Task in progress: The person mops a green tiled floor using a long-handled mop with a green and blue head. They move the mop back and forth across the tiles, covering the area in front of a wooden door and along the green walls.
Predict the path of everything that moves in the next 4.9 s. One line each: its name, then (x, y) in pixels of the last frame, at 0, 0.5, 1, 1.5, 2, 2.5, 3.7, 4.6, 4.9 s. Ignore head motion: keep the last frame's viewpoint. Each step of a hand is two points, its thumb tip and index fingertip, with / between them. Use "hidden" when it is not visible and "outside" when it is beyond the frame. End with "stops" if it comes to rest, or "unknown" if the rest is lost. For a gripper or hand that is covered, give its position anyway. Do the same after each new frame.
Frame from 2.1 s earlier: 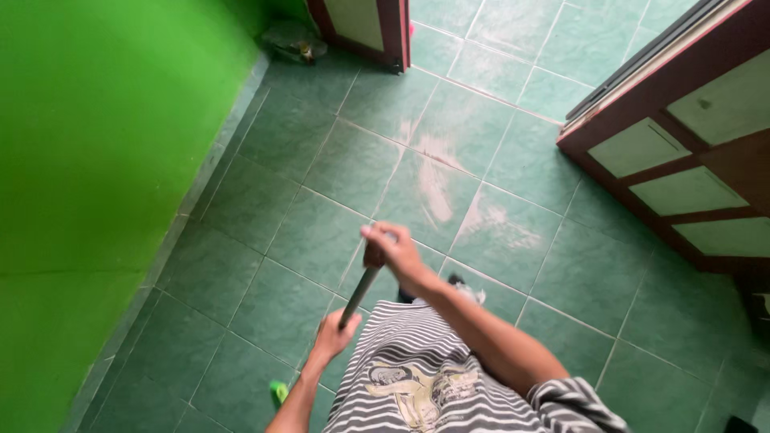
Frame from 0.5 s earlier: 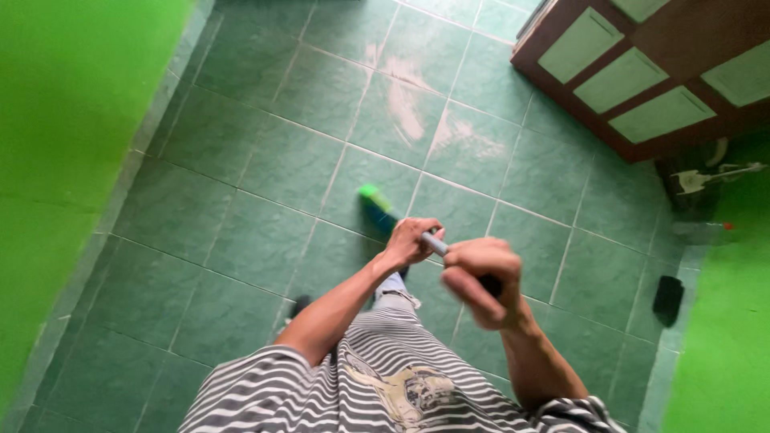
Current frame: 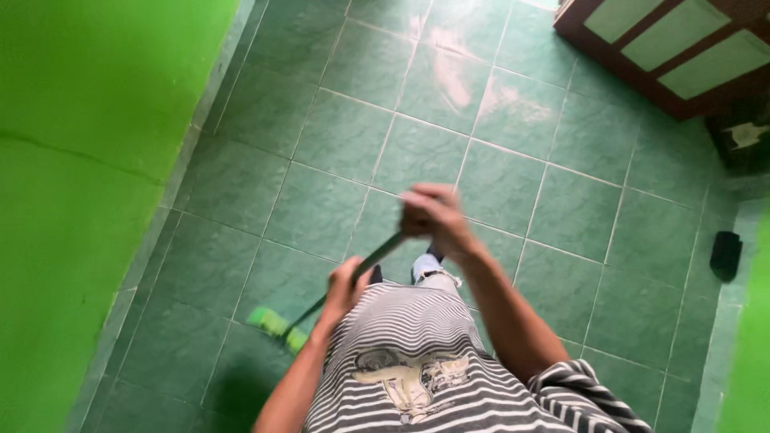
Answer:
long-handled mop with green and blue head: (361, 268) (348, 320) (443, 393) (384, 425) outside outside outside outside outside
left hand: (368, 268)/(365, 266) (355, 313)/(352, 312) (441, 361)/(443, 344) (391, 389)/(386, 385) outside outside outside outside outside
right hand: (407, 199)/(422, 216) (365, 289)/(363, 304) outside outside outside outside outside outside outside

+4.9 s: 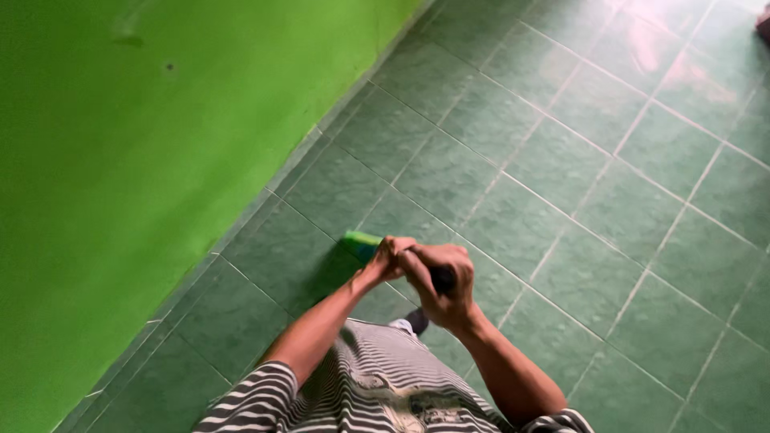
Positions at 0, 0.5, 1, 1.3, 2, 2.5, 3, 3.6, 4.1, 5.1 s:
long-handled mop with green and blue head: (387, 253) (234, 275) (145, 322) (135, 284) (216, 380) outside outside outside outside (471, 374)
left hand: (416, 257)/(410, 254) (286, 269)/(280, 275) (201, 293)/(203, 299) (211, 249)/(210, 245) (263, 337)/(262, 335) outside outside outside outside (485, 335)/(479, 331)
right hand: (408, 255)/(415, 272) (199, 187)/(220, 218) (19, 315)/(57, 327) (28, 347)/(39, 338) (134, 397)/(160, 405) outside outside outside outside outside

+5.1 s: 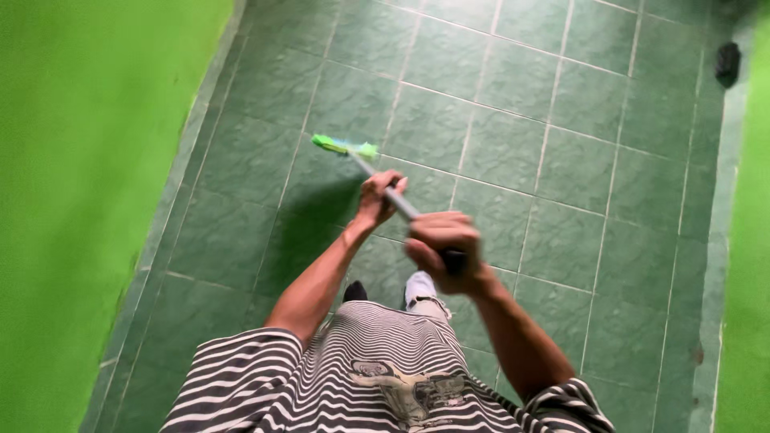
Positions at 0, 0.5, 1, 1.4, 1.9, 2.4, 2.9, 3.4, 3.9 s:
long-handled mop with green and blue head: (393, 196) (620, 272) (619, 233) (684, 194) (634, 163) (678, 86) outside (712, 76) outside
left hand: (407, 180)/(402, 181) (585, 294)/(587, 290) (563, 246)/(572, 244) (619, 220)/(634, 223) (570, 203)/(573, 204) (615, 122)/(626, 126) (708, 233)/(714, 238) (649, 95)/(654, 97) outside
right hand: (412, 240)/(431, 251) (744, 253)/(749, 253) (695, 262)/(709, 274) outside outside/(742, 145) outside outside outside outside

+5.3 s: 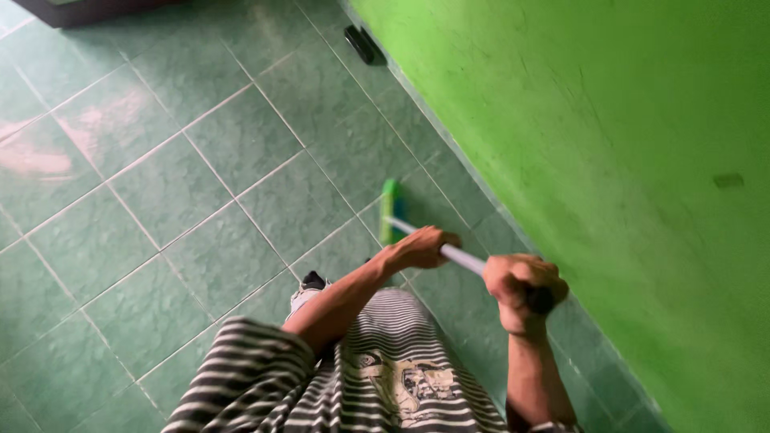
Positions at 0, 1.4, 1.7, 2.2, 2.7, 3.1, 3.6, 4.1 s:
long-handled mop with green and blue head: (449, 250) (79, 154) (51, 50) (116, 32) (56, 4) (76, 87) (54, 157) outside
left hand: (451, 259)/(458, 254) (143, 161)/(135, 165) (154, 81)/(145, 94) (185, 93)/(195, 82) (120, 54)/(126, 52) (169, 144)/(183, 141) (91, 153)/(103, 151) outside
right hand: (500, 274)/(511, 294) (55, 153)/(83, 168) outside/(34, 17) outside outside outside (82, 180)/(84, 190) outside

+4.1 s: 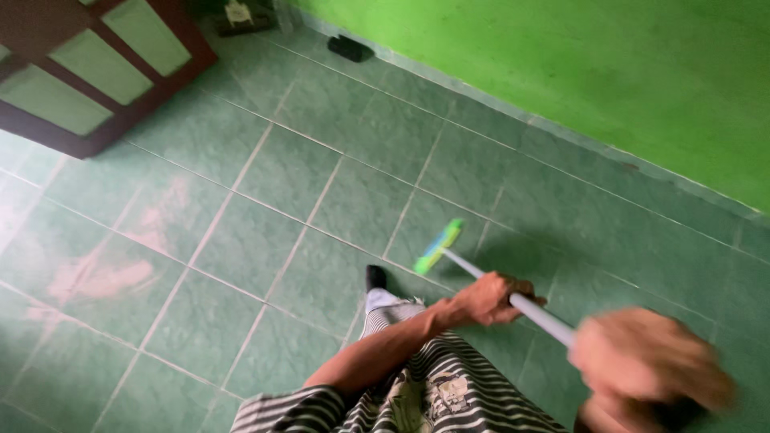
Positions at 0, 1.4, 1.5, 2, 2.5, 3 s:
long-handled mop with green and blue head: (519, 301) outside outside outside outside outside
left hand: (521, 304)/(531, 294) outside outside outside outside outside
right hand: (589, 366)/(605, 367) outside outside outside outside outside

